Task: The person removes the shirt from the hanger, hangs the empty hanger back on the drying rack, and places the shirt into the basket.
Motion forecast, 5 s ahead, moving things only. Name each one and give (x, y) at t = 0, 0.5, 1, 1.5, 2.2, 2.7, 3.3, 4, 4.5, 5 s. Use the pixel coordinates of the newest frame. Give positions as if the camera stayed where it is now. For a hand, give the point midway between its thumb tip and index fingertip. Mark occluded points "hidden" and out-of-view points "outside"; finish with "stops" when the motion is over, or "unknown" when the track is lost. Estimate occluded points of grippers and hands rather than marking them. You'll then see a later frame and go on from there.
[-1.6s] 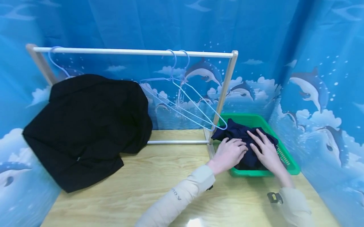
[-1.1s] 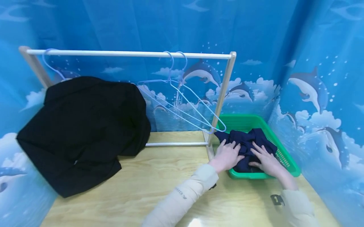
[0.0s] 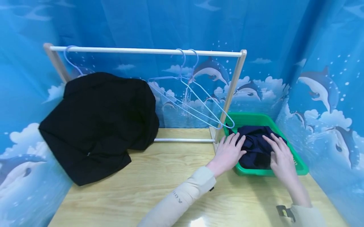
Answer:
black collared shirt: (100, 124) (100, 124) (100, 124) (100, 124) (100, 124) (104, 123) (105, 125) (113, 130) (122, 134) (124, 134)
light blue wire hanger: (81, 74) (81, 74) (81, 74) (81, 74) (81, 74) (81, 74) (87, 75) (102, 76) (113, 78) (117, 78)
left hand: (245, 143) (217, 138) (183, 133) (142, 123) (71, 106) (53, 111) (60, 117) (87, 121) (107, 123) (112, 124)
right hand: (268, 144) (232, 145) (211, 146) (195, 145) (177, 145) (169, 140) (152, 125) (116, 103) (109, 103) (113, 105)

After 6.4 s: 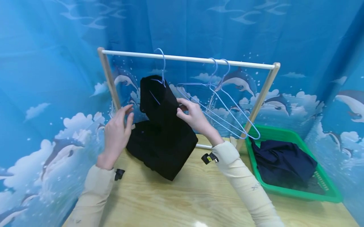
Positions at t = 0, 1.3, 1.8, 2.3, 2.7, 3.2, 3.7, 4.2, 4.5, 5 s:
black collared shirt: (163, 131) (182, 154) (186, 158) (197, 163) (203, 165) (201, 165) (199, 166) (199, 168) stops
light blue wire hanger: (162, 87) (188, 132) (190, 134) (204, 138) (212, 140) (211, 138) (207, 139) (205, 137) (204, 137) (201, 137)
left hand: (132, 109) (157, 128) (158, 131) (170, 138) (168, 140) (164, 139) (167, 138) (169, 135) (170, 133) (171, 133)
right hand: (174, 105) (209, 136) (217, 143) (233, 144) (242, 143) (240, 143) (234, 145) (230, 144) (228, 144) (225, 144)

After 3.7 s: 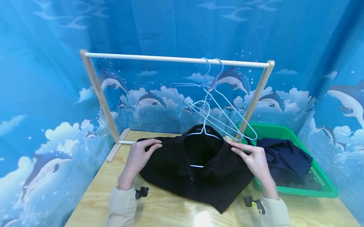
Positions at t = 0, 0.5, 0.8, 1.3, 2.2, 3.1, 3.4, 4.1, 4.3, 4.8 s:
black collared shirt: (196, 172) (196, 173) (194, 174) (193, 174) (188, 171) (182, 168) (181, 168) (184, 170) (185, 170) (182, 170)
light blue wire hanger: (203, 142) (201, 140) (199, 140) (196, 140) (178, 141) (169, 136) (170, 137) (175, 141) (177, 141) (172, 137)
left hand: (161, 144) (162, 140) (164, 138) (164, 137) (158, 136) (148, 134) (150, 134) (153, 137) (155, 137) (152, 135)
right hand: (231, 146) (227, 146) (225, 146) (221, 146) (219, 147) (215, 145) (210, 148) (228, 139) (230, 141) (227, 140)

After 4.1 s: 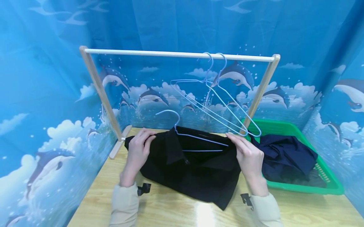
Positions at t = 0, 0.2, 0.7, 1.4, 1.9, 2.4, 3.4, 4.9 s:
light blue wire hanger: (177, 138) (179, 138) (174, 135) (181, 141) (186, 139) (208, 134) (211, 119) (188, 97)
left hand: (155, 134) (157, 134) (154, 133) (161, 135) (163, 135) (157, 135) (158, 134) (163, 136)
right hand: (231, 136) (233, 139) (230, 137) (215, 146) (224, 143) (254, 141) (249, 134) (215, 112)

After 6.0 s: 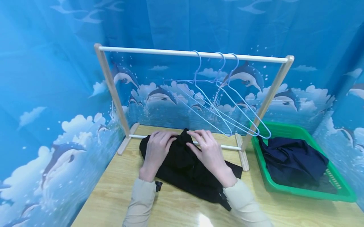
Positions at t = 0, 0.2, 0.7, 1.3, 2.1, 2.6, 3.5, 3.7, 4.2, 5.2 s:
black collared shirt: (188, 168) (187, 169) (188, 169) (192, 167) (191, 167) (188, 167) (193, 168) (200, 169) (208, 172) (208, 174)
left hand: (176, 136) (180, 139) (183, 142) (189, 148) (199, 165) (160, 143) (168, 140) (190, 140) (216, 178) (202, 165)
right hand: (187, 138) (182, 143) (191, 145) (217, 158) (208, 164) (200, 170) (201, 172) (202, 173) (233, 160) (222, 174)

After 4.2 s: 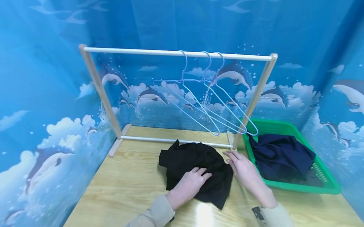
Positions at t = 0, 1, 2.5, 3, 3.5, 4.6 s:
black collared shirt: (198, 170) (199, 173) (201, 178) (213, 166) (248, 158) (281, 144)
left hand: (207, 176) (193, 164) (194, 173) (208, 164) (242, 157) (277, 140)
right hand: (223, 158) (213, 172) (204, 175) (220, 168) (256, 157) unknown

